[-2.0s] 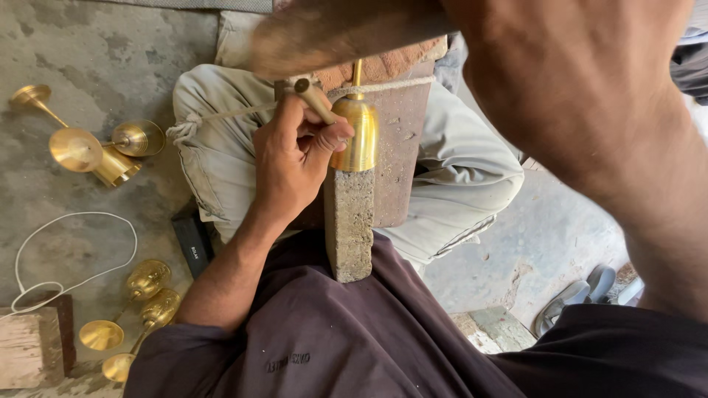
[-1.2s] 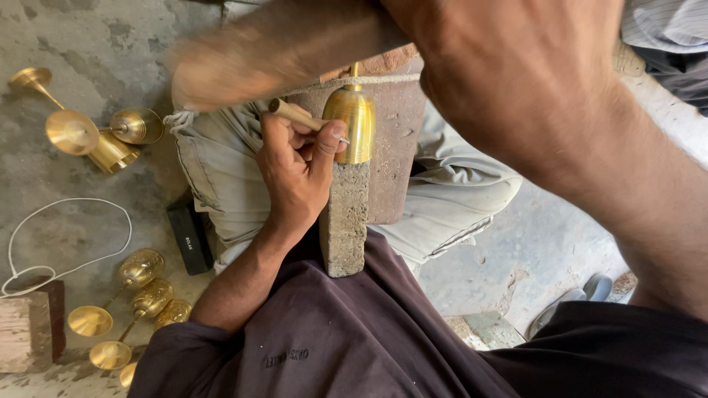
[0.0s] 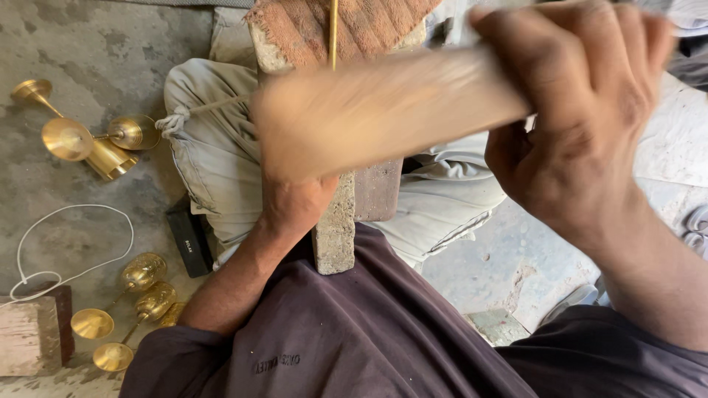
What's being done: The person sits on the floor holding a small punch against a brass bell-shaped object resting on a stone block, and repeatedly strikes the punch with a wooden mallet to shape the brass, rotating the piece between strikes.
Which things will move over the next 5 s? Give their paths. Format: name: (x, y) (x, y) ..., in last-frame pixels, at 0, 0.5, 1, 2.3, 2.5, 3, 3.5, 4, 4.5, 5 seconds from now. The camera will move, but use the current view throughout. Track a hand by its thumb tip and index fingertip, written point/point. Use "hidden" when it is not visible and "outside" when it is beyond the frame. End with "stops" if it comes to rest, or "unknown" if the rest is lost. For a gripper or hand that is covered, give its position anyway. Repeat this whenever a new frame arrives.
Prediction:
wooden mallet stick: (431, 102) (407, 102) (400, 103) (554, 16) (556, 23) (557, 32) (566, 44) (521, 70) (535, 93) (492, 121)
small metal punch: hidden (277, 120) (269, 114) (420, 13) (424, 16) (436, 13) (461, 18) (479, 32) (477, 53) (465, 79)
bell-shaped brass goblet: (333, 50) (333, 50) (323, 113) (352, 135) stops
left hand: (341, 144)/(332, 134) (299, 140)/(281, 127) (292, 131)/(276, 110) (422, 49)/(414, 7) (424, 53)/(419, 5) (432, 54)/(431, 7) (451, 55)/(454, 13) (465, 58)/(467, 25) (457, 74)/(469, 45) (438, 67)/(470, 65)
right hand: (505, 74)/(483, 40) (396, 165)/(390, 115) (379, 159)/(378, 123) (553, 52)/(560, 5) (551, 51)/(564, 11) (540, 57)/(566, 5) (544, 79)/(570, 35) (537, 110)/(558, 73) (514, 128)/(542, 101) (480, 149)/(509, 126)

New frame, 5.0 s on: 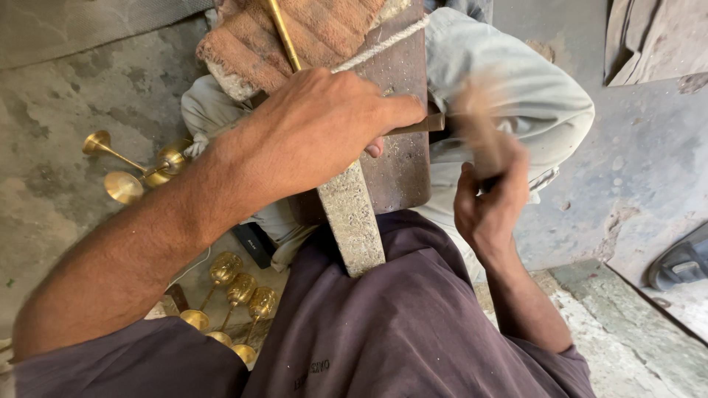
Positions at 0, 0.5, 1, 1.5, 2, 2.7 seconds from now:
wooden mallet stick: (483, 133) (555, 64) (465, 68) (464, 123) (483, 138) (436, 153)
small metal punch: (415, 125) (306, 117) (336, 112) (354, 149) (333, 156) (256, 175)
left hand: (378, 120)/(417, 105) (335, 144)/(301, 113) (339, 148)/(326, 108) (323, 156)/(348, 139) (298, 159)/(328, 144) (249, 175)/(245, 161)
right hand: (475, 165)/(504, 138) (542, 105)/(564, 57) (534, 105)/(532, 28) (479, 137)/(489, 115) (449, 153)/(471, 134) (380, 179)/(399, 150)

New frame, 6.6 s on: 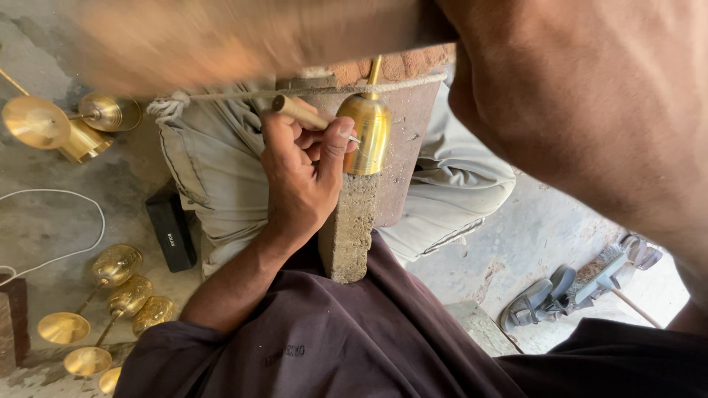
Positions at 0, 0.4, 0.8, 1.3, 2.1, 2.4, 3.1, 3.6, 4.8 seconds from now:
wooden mallet stick: (299, 31) (424, 48) (419, 44) (390, 48) (495, 139) (521, 164) (482, 158) (539, 152) (621, 77)
small metal punch: (310, 117) (352, 111) (348, 123) (351, 133) hidden hidden (380, 158) (384, 110) (400, 113)
bell-shaped brass goblet: (365, 130) (365, 130) (365, 130) (365, 130) (365, 130) (365, 130) (378, 141) (396, 147) (398, 167)
left hand: (345, 126)/(317, 124) (376, 129)/(359, 115) (380, 138)/(359, 127) (383, 144)/(356, 140) (422, 174)/(401, 166) (427, 178)/(415, 171) (397, 181)/(382, 156) (420, 124)/(380, 93) (434, 130)/(400, 115)
right hand: outside (562, 51)/(519, 24) (564, 60)/(544, 61) (603, 77)/(556, 41) (613, 134)/(593, 107) (617, 155)/(605, 127) (453, 211)/(446, 171) (500, 182)/(514, 162) (690, 91)/(661, 78)

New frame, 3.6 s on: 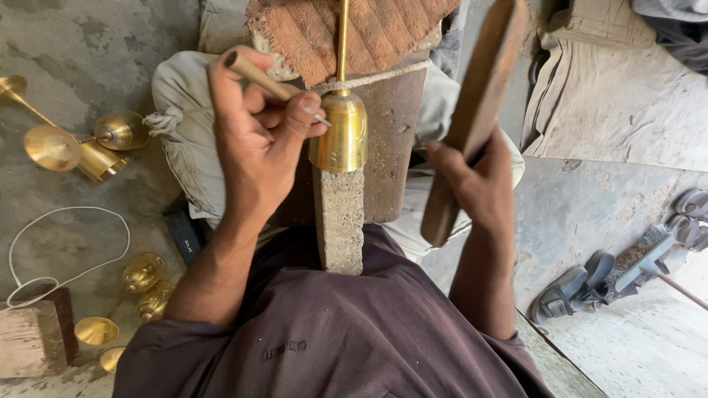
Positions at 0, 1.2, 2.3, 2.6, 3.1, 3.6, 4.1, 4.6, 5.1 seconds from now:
wooden mallet stick: (473, 116) (441, 21) (447, 68) (481, 73) (540, 111) (585, 92) (534, 91) (539, 85) (520, 81)
small metal punch: (271, 85) (291, 87) (353, 113) (360, 105) (331, 52) (387, 91) (369, 95) (340, 99) (320, 105)
bell-shaped brass goblet: (341, 127) (339, 142) stops
left hand: (306, 94)/(270, 70) (325, 100)/(297, 90) (372, 132)/(348, 119) (376, 128)/(357, 95) (346, 89)/(335, 36) (377, 115)/(396, 72) (353, 106)/(374, 77) (336, 119)/(344, 78) (325, 128)/(326, 90)
right hand: (435, 150)/(454, 129) (500, 25)/(476, 16) (569, 86)/(550, 37) (573, 93)/(563, 43) (548, 144)/(571, 114) (517, 145)/(563, 114) (497, 123)/(528, 81) (529, 122)/(521, 68) (496, 131)/(531, 74)

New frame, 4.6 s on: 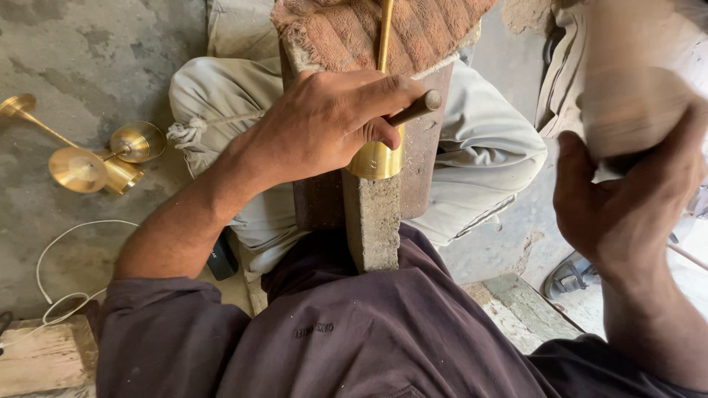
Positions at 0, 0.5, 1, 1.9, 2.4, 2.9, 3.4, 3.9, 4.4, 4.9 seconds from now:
wooden mallet stick: (631, 88) (624, 89) (506, 123) (371, 35) (476, 39) (574, 42) (536, 61) (588, 113) (667, 81) (644, 69)
small metal punch: (412, 112) (387, 118) (340, 110) (346, 112) (368, 107) (391, 119) (416, 119) (403, 70) (449, 96) (436, 112)
left hand: (402, 130)/(421, 92) (389, 140)/(400, 104) (362, 128)/(357, 119) (382, 121)/(354, 119) (400, 123)/(376, 117) (423, 138)/(396, 130) (434, 137)/(416, 116) (419, 103)/(407, 55) (438, 124)/(439, 93) (423, 131)/(433, 97)
right hand: (609, 123)/(621, 75) (585, 138)/(646, 85) (616, 143)/(621, 102) outside unknown

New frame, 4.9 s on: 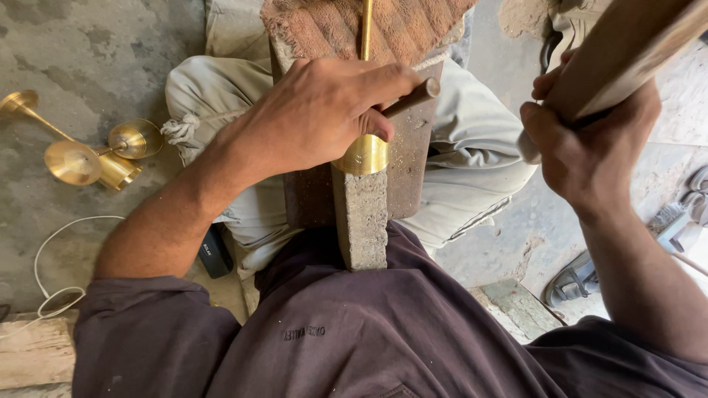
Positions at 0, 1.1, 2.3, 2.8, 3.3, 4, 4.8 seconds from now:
wooden mallet stick: (614, 61) (560, 68) (523, 105) (552, 86) (566, 78) (492, 70) outside
small metal punch: (408, 102) (357, 125) (452, 124) (434, 115) (409, 119) (385, 119) (297, 82)
left hand: (397, 121)/(404, 87) (354, 137)/(369, 113) (417, 130)/(444, 105) (412, 131)/(433, 97) (403, 136)/(416, 102) (384, 142)/(387, 107) (326, 103)/(307, 85)
right hand: (542, 100)/(558, 74) (542, 82)/(532, 63) (520, 136)/(539, 109) (539, 127)/(555, 97) (547, 117)/(562, 89) (561, 90)/(555, 47) outside

